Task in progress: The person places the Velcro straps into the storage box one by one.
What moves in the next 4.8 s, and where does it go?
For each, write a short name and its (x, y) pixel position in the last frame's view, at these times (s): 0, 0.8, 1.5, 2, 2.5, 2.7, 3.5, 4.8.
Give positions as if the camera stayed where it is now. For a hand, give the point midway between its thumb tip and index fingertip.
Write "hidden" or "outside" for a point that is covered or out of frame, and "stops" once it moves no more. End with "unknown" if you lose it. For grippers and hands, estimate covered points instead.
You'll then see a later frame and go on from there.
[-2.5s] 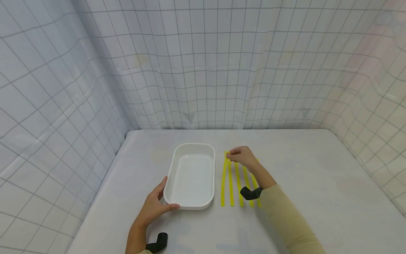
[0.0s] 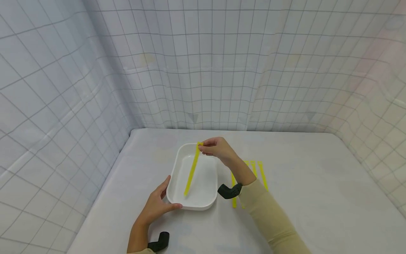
yellow Velcro strap: (192, 170) (184, 177) (181, 177) (179, 178) stops
right hand: (194, 148) (183, 155) (181, 154) (178, 156) (179, 157) (180, 158) (182, 160) (186, 153)

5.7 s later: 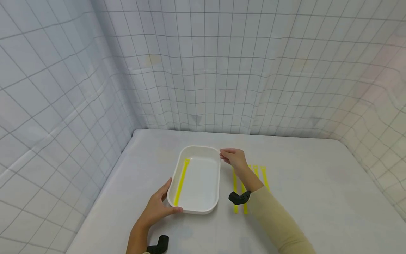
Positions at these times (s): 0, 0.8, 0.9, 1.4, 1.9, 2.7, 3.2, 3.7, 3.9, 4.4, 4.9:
right hand: (214, 151) (228, 155) (228, 156) (230, 160) (229, 162) stops

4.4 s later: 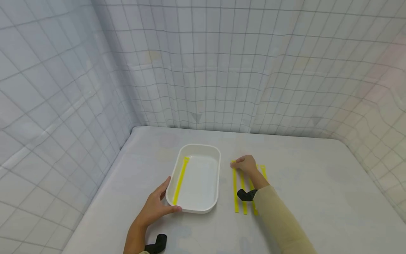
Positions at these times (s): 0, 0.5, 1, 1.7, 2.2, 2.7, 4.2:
yellow Velcro strap: (235, 187) (234, 187) (236, 186) (236, 188) (236, 189) (237, 191) (214, 174)
right hand: (228, 164) (228, 163) (233, 161) (235, 163) (234, 168) (235, 171) (216, 154)

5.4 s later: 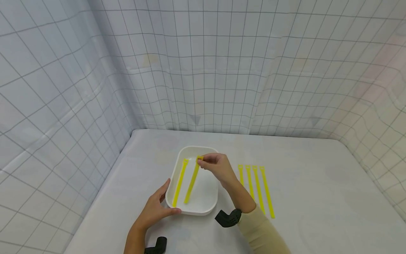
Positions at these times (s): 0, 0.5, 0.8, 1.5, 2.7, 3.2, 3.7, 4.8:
yellow Velcro strap: (193, 181) (188, 184) (187, 183) stops

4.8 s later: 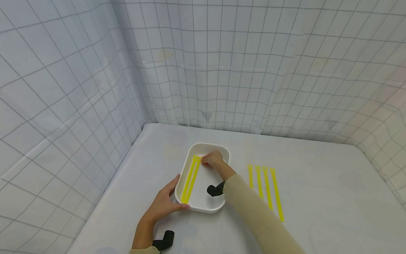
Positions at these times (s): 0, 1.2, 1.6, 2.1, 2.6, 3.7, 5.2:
right hand: (195, 161) (196, 153) (205, 149) (216, 148) (227, 150) (244, 158) (245, 167)

